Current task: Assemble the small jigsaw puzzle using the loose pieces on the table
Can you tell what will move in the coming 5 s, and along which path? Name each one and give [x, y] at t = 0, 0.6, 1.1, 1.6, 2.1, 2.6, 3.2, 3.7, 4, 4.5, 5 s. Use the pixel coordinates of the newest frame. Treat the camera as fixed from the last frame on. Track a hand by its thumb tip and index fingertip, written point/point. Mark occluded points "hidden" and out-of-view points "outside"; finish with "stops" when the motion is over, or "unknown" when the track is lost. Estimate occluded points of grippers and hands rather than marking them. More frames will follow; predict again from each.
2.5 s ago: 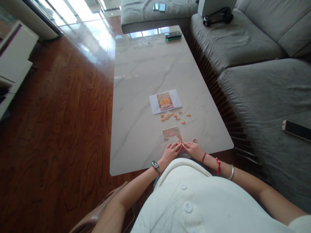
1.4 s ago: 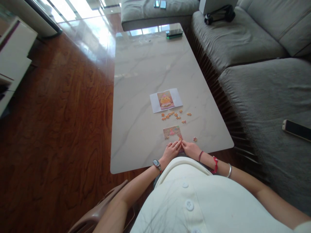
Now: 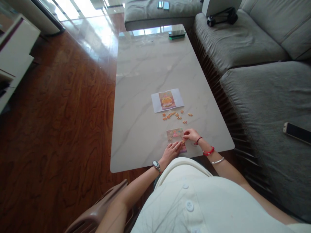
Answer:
pinkish jigsaw piece: [196, 140] [196, 140] [196, 140] [196, 140] [196, 140] [196, 140] [196, 140] [196, 140] [196, 140] [195, 140] [172, 140]
left hand: [178, 151]/[183, 145] [178, 151]/[183, 145] [179, 151]/[183, 146] [178, 150]/[180, 140] [179, 149]/[176, 135] [179, 149]/[177, 135] unknown
right hand: [183, 137]/[183, 137] [182, 136]/[181, 133] [183, 136]/[180, 130] [183, 141]/[179, 136] [180, 140]/[176, 135] [180, 139]/[177, 134] [180, 139]/[177, 134] [180, 140]/[177, 133] [192, 139]/[192, 130] [197, 141]/[196, 141] [175, 141]/[174, 140]

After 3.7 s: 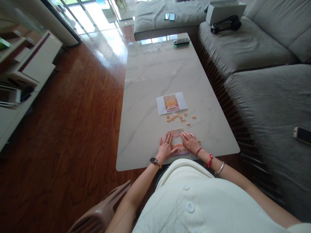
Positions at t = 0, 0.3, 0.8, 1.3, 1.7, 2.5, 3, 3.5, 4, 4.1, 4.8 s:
pinkish jigsaw piece: [200, 142] [199, 142] [198, 142] [175, 141] [171, 143] stops
left hand: [178, 149]/[173, 135] [172, 148]/[164, 136] unknown
right hand: [183, 142]/[180, 135] [195, 141]/[195, 132] [200, 143]/[199, 144] [177, 142]/[177, 142] [174, 144]/[172, 140] [178, 143]/[175, 142] [174, 145]/[172, 142] [173, 143]/[172, 143] [173, 142]/[173, 142] stops

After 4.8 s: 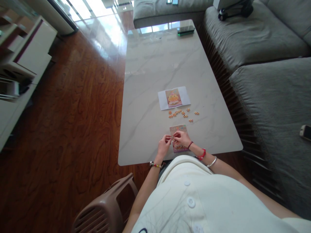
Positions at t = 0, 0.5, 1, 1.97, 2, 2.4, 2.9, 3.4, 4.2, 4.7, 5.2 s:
small orange-pink jigsaw piece: [191, 120] [191, 120] [191, 120] [190, 124] [189, 125] [188, 126] [182, 132] [172, 139] [173, 139] hidden hidden
left hand: [172, 140]/[171, 138] [171, 142]/[172, 141] [170, 141]/[171, 141] [170, 136]/[170, 137] [169, 137]/[169, 137] [166, 140]/[166, 140] [166, 139]/[168, 136] [170, 143]/[172, 140] [173, 145]/[174, 141] [174, 148]/[174, 142] [168, 141]/[167, 139]
right hand: [175, 139]/[173, 137] [177, 139]/[173, 139] [177, 140]/[174, 140] [189, 125]/[189, 125] [189, 126]/[189, 127] [190, 128]/[188, 125] [183, 133]/[182, 133] [174, 141]/[174, 142] [174, 143]/[173, 143] [176, 147]/[173, 143] [179, 141]/[176, 138]

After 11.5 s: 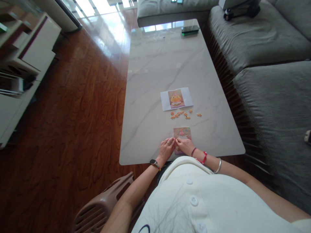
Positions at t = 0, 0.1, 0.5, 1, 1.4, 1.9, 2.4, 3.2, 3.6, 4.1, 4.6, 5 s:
orange jigsaw piece: [199, 115] [199, 115] [199, 115] [199, 115] [199, 115] [199, 115] [199, 115] [199, 115] [196, 116] [197, 118] [193, 124] [183, 123]
yellow-orange jigsaw piece: [173, 118] [173, 118] [173, 118] [173, 118] [173, 118] [173, 118] [173, 118] [173, 118] [173, 118] [172, 117] [172, 123] [176, 125]
left hand: [174, 146]/[176, 140] [173, 145]/[176, 141] [172, 146]/[176, 141] [171, 146]/[176, 141] [171, 146]/[176, 140] [175, 144]/[176, 135] [176, 143]/[174, 132] [168, 131]/[167, 125] [169, 123]/[169, 119] [171, 119]/[171, 118] [170, 124]/[171, 124] [174, 127]/[175, 126]
right hand: [178, 144]/[176, 142] [178, 144]/[176, 142] [179, 144]/[176, 142] [179, 144]/[177, 142] [178, 143]/[176, 140] [189, 140]/[188, 130] [188, 140]/[188, 128] [200, 119]/[201, 113] [197, 117]/[197, 118] [196, 119]/[196, 119] [194, 124]/[192, 124] [184, 126]/[182, 123]

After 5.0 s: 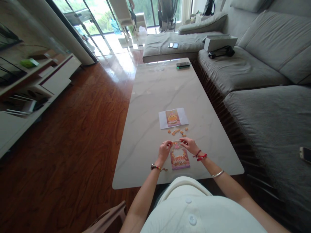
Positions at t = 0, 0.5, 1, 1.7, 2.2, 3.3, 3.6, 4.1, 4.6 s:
orange jigsaw piece: [179, 141] [182, 137] [190, 141] stops
yellow-orange jigsaw piece: [173, 143] [171, 139] [168, 137] [173, 131] [173, 122] [174, 135] [173, 150] stops
left hand: [172, 145]/[172, 144] [171, 141]/[171, 141] [168, 139]/[168, 138] [173, 134]/[172, 133] [174, 122]/[173, 124] [174, 137]/[174, 137] [171, 155]/[172, 152] [172, 156]/[174, 150] [172, 156]/[173, 150]
right hand: [181, 144]/[179, 140] [184, 137]/[183, 137] [187, 133]/[185, 131] [176, 131]/[175, 131] [174, 123]/[174, 122] [176, 138]/[176, 138] [177, 152]/[177, 153] stops

